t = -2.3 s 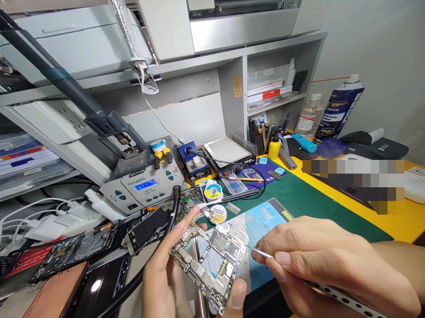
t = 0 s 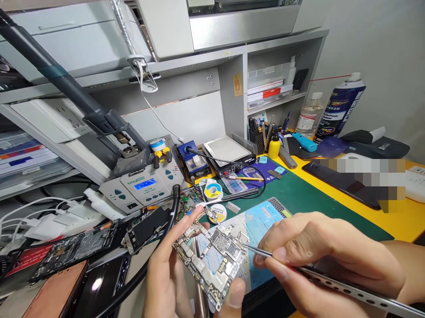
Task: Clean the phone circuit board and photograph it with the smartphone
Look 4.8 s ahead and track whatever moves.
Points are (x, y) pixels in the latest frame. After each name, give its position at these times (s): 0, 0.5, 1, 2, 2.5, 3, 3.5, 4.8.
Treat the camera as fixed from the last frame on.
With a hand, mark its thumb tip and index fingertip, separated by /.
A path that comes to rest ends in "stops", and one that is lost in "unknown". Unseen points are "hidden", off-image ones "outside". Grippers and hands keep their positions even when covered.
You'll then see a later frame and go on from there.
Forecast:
phone circuit board: hidden hidden (224, 256) (232, 243) (232, 245) (229, 245) stops
perforated metal tweezers: (332, 283) (333, 280) (336, 263) (277, 174) (256, 177) (251, 184) (250, 214) (278, 231)
right hand: (270, 259)/(276, 265) (272, 265)/(283, 280) (265, 255)/(275, 259) (239, 178)/(237, 183) (236, 190)/(228, 189) (234, 192)/(227, 192) (245, 239)/(241, 224) (256, 247)/(254, 251)

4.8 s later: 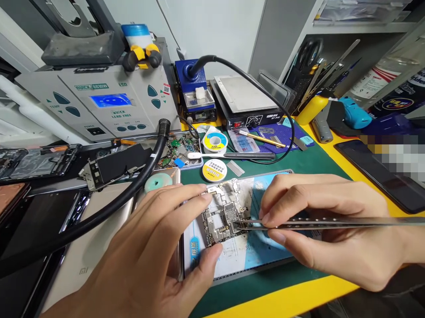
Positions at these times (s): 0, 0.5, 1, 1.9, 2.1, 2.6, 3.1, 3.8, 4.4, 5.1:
perforated metal tweezers: (325, 223) (326, 223) (324, 226) (333, 226) (333, 225) (319, 192) (311, 181) (311, 197) (312, 199) (314, 200)
left hand: (202, 235)/(208, 198) (200, 236)/(209, 201) (198, 239)/(206, 201) (201, 242)/(210, 204) (212, 244)/(217, 205) (203, 241)/(210, 202) (204, 240)/(206, 200) (203, 238)/(205, 198) (204, 235)/(205, 195) (205, 235)/(209, 196)
right hand: (270, 229)/(271, 238) (272, 232)/(271, 239) (267, 228)/(271, 240) (274, 227)/(276, 240) (273, 227)/(274, 240) (267, 211)/(277, 214) (269, 208)/(294, 205) (265, 239)/(270, 218) (262, 241)/(268, 222) (259, 238)/(267, 224)

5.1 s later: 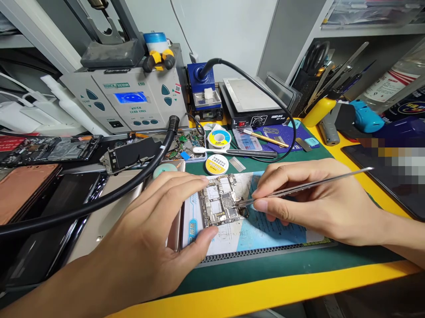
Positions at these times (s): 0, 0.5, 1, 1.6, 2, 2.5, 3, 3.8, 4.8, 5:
left hand: (203, 218)/(208, 182) (199, 221)/(207, 184) (203, 221)/(207, 179) (213, 220)/(214, 175) stops

